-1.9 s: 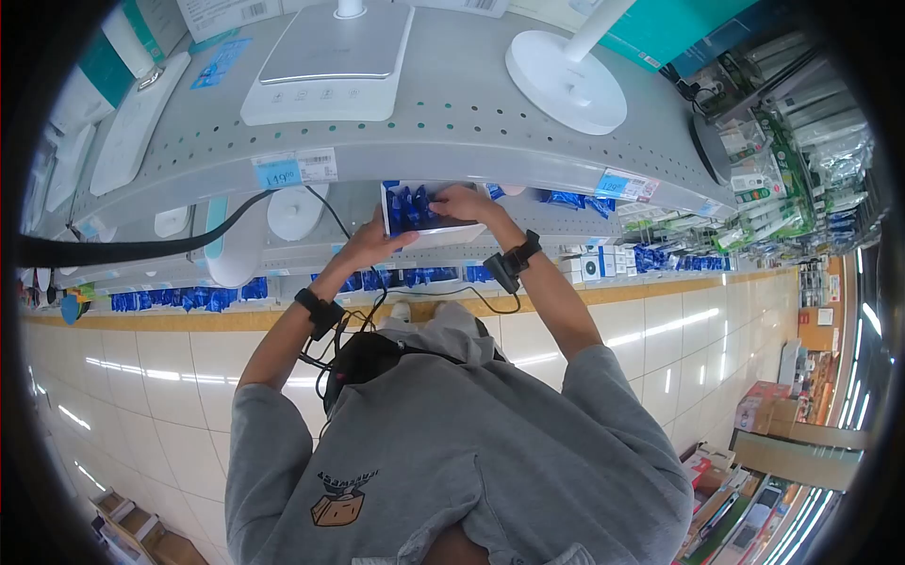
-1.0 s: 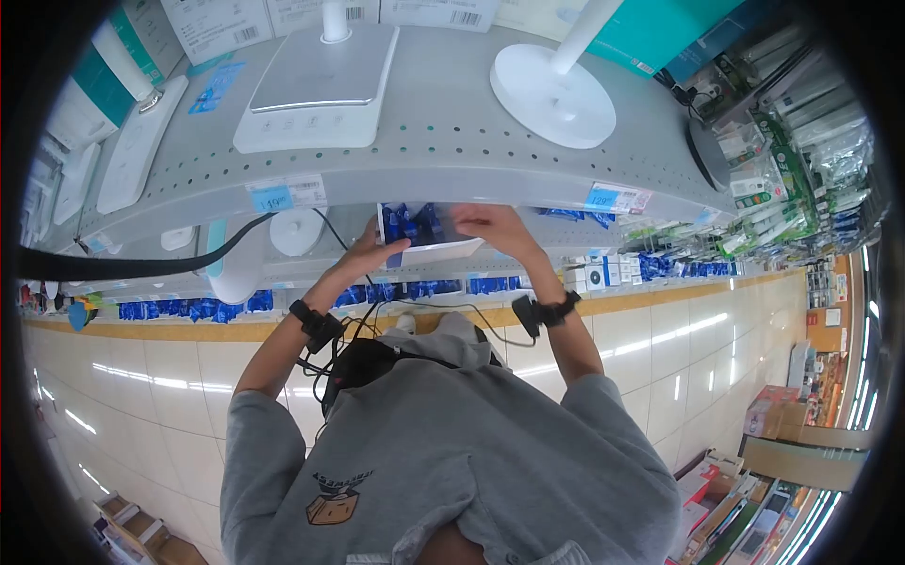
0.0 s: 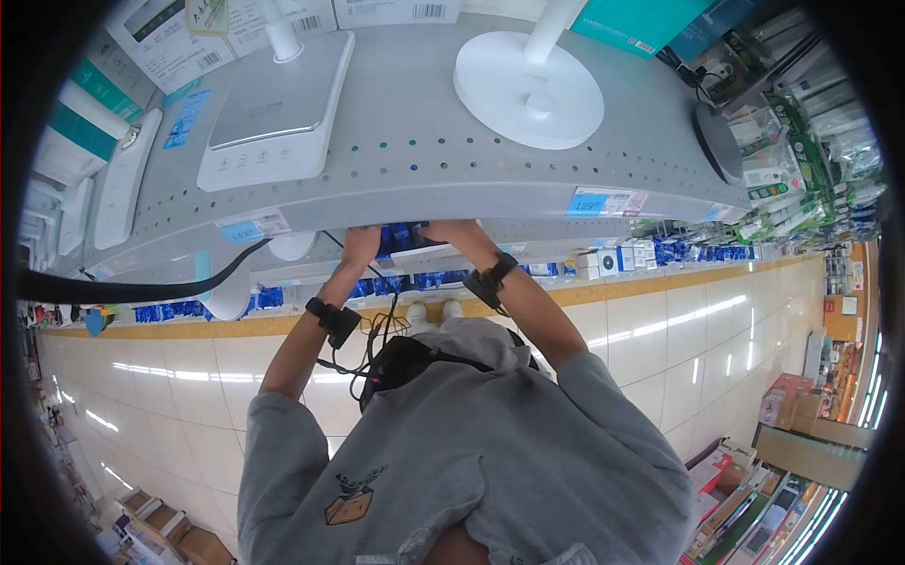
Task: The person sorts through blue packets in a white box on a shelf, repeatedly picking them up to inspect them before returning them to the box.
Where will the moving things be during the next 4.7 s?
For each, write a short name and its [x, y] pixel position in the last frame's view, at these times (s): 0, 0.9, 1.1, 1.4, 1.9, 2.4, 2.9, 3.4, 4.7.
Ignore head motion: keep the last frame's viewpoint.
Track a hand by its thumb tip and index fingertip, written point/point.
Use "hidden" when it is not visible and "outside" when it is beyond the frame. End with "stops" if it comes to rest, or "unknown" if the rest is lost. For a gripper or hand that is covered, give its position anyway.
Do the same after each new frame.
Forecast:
blue foil packet with grey back: [486, 206] [486, 206] [486, 206] [486, 206] [486, 206] [486, 206] hidden hidden [477, 239]
left hand: [381, 220]/[378, 211] [420, 232]/[361, 203] [414, 236]/[361, 207] [408, 233]/[352, 198] [415, 241]/[357, 198] [407, 237]/[364, 197] [410, 237]/[358, 199] [408, 239]/[351, 203] [428, 227]/[406, 230]
right hand: [421, 229]/[420, 204] [420, 226]/[408, 198] [424, 221]/[419, 193] [425, 221]/[418, 203] [420, 226]/[416, 222] [491, 191]/[491, 177] [461, 195]/[464, 181] [454, 191]/[457, 175] [480, 263]/[480, 203]

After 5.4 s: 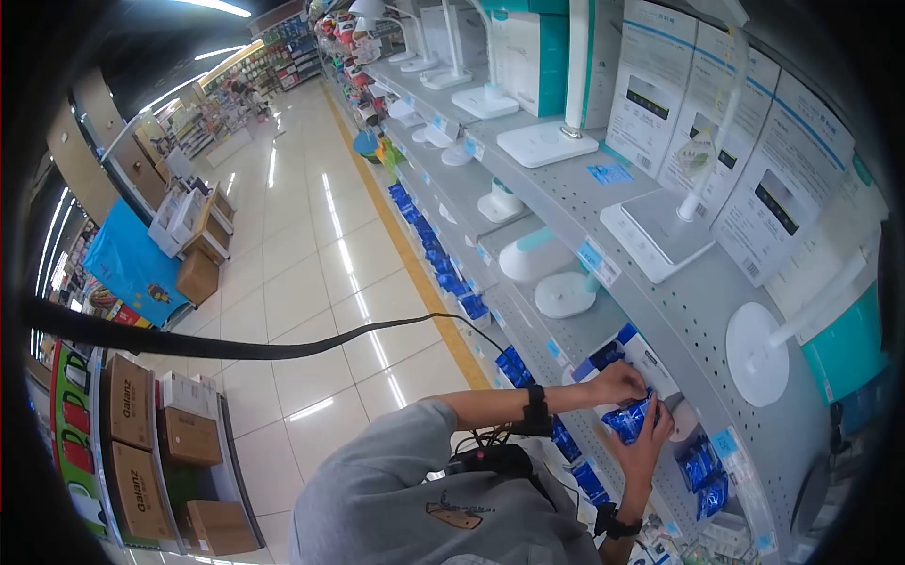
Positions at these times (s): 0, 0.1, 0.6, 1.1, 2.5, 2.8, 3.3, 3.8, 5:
blue foil packet with grey back: [628, 420] [631, 421] [645, 427] [658, 423] [652, 415] [654, 413] [655, 418] [659, 421] [633, 484]
left hand: [643, 399]/[639, 396] [645, 398]/[642, 397] [647, 401]/[651, 401] [662, 391]/[665, 391] [636, 399]/[633, 395] [640, 393]/[637, 391] [654, 397]/[661, 395] [640, 402]/[653, 398] [617, 454]/[638, 469]
right hand: [619, 435]/[655, 396] [619, 439]/[659, 400] [669, 441]/[669, 437] [681, 434]/[683, 430] [652, 445]/[655, 442] [660, 441]/[656, 443] [668, 432]/[662, 429] [665, 440]/[670, 430] [648, 488]/[658, 475]

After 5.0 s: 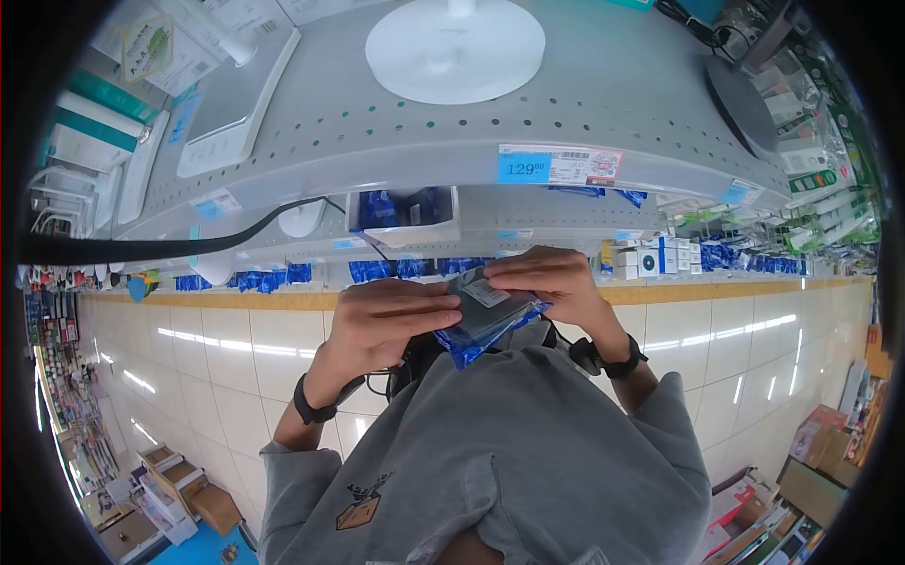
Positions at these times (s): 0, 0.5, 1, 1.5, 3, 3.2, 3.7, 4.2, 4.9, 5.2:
blue foil packet with grey back: [485, 312] [435, 221] [529, 221] [507, 218] [408, 209] [408, 209] [411, 209] [414, 200] stops
left hand: [419, 319]/[453, 315] [407, 248]/[403, 221] [448, 224]/[447, 215] [448, 194]/[451, 173] [364, 215]/[356, 210] [367, 206]/[367, 210] [362, 217]/[362, 216] [334, 237]/[330, 226] [352, 283]/[339, 264] [355, 279]/[347, 256]
right hand: [511, 294]/[495, 282] [497, 252]/[501, 217] [538, 222]/[536, 207] [508, 236]/[514, 204] [393, 224]/[391, 192] [388, 223]/[395, 196] [392, 215]/[397, 178] [558, 192]/[562, 185] [560, 187]/[588, 165] [574, 185]/[603, 163]

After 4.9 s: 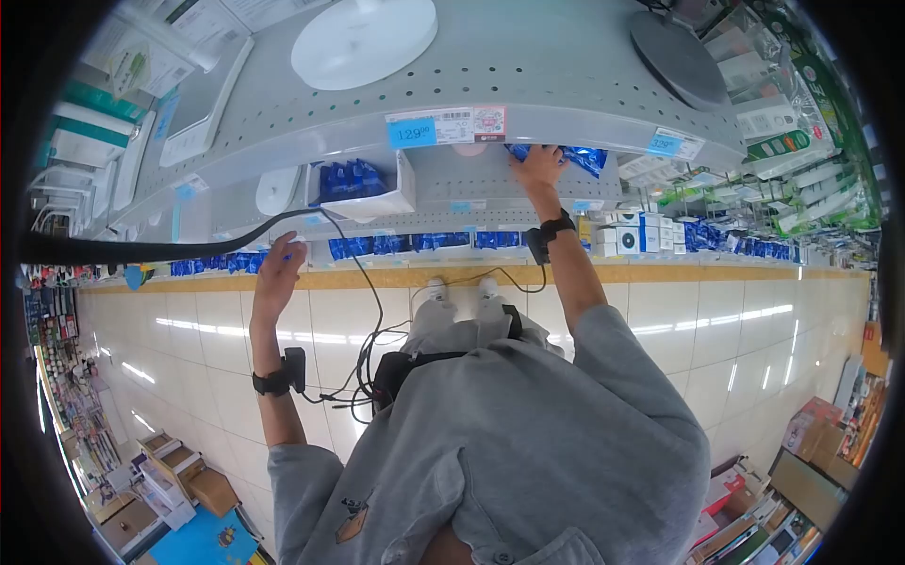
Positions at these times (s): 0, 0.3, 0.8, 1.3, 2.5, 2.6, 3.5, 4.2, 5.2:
blue foil packet with grey back: [534, 153] [525, 155] [475, 174] [312, 236] [312, 257] [316, 259] [340, 260] [320, 175] [369, 162]
left hand: [301, 248]/[295, 233] [302, 244]/[299, 225] [336, 246]/[343, 227] [326, 267]/[336, 225] [320, 264]/[323, 249] [319, 264]/[326, 251] [339, 269]/[343, 237] [322, 194]/[289, 165] [321, 197]/[306, 170]
right hand: [511, 158]/[540, 136] [522, 155]/[552, 133] [491, 187]/[502, 178] [352, 247]/[361, 211] [332, 259]/[334, 236] [336, 260]/[339, 242] [348, 262]/[360, 239] [333, 172]/[326, 152] [378, 172]/[381, 148]

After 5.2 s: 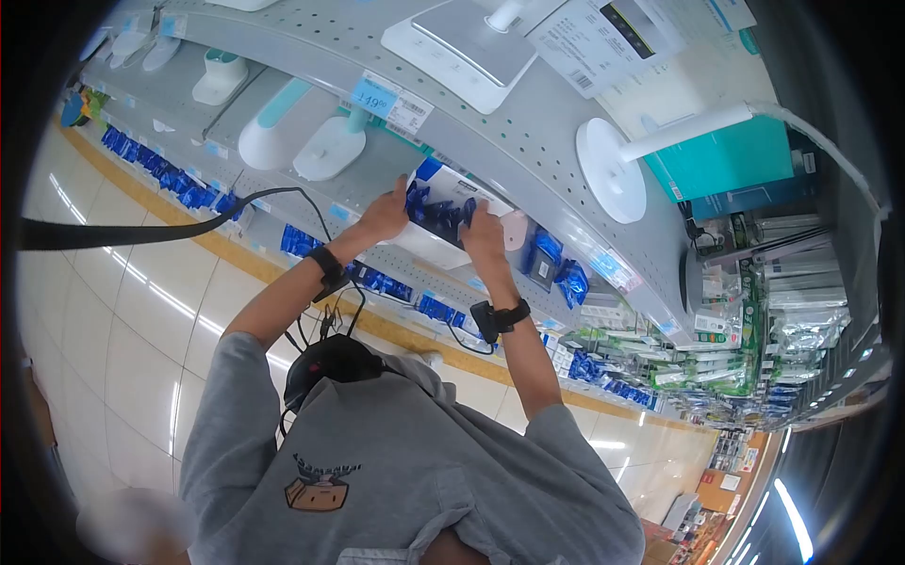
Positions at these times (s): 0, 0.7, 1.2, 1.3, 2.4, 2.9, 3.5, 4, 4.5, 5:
blue foil packet with grey back: [542, 258] [542, 258] [542, 258] [542, 258] [542, 258] [540, 266] [521, 268] stops
left hand: [400, 208]/[400, 172] [448, 240]/[428, 238] [439, 238]/[426, 237] [437, 229]/[429, 226] [416, 216]/[393, 177] [417, 211]/[396, 176] [419, 212]/[403, 179] stops
right hand: [466, 227]/[483, 211] [473, 224]/[490, 210] [450, 229]/[461, 218] [453, 228]/[466, 216] [462, 229]/[463, 231] [535, 271]/[559, 264] [513, 285]/[535, 271] [514, 297]/[520, 273] [515, 290]/[527, 265] [514, 294]/[530, 266]

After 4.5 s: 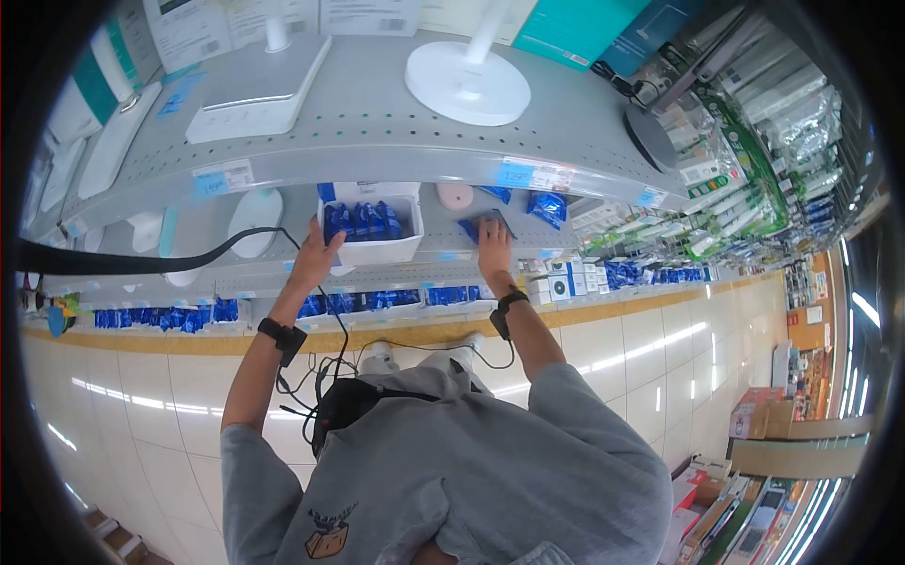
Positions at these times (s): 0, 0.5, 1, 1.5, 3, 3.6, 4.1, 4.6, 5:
blue foil packet with grey back: [485, 226] [486, 225] [486, 227] [454, 240] [445, 212] [400, 205] [391, 202] [398, 215] [386, 213]
left hand: [342, 233]/[319, 214] [342, 233]/[315, 211] [343, 233]/[316, 214] [378, 250]/[366, 226] [393, 235]/[399, 220] [397, 242]/[387, 243] [389, 238]/[380, 239] [378, 251]/[372, 241] [381, 249]/[374, 235]
right hand: [486, 243]/[483, 214] [489, 247]/[487, 213] [491, 245]/[491, 211] [474, 252]/[463, 232] [444, 220]/[462, 203] [396, 216]/[405, 204] [389, 210]/[399, 205] [403, 215]/[407, 211] [396, 217]/[396, 217]

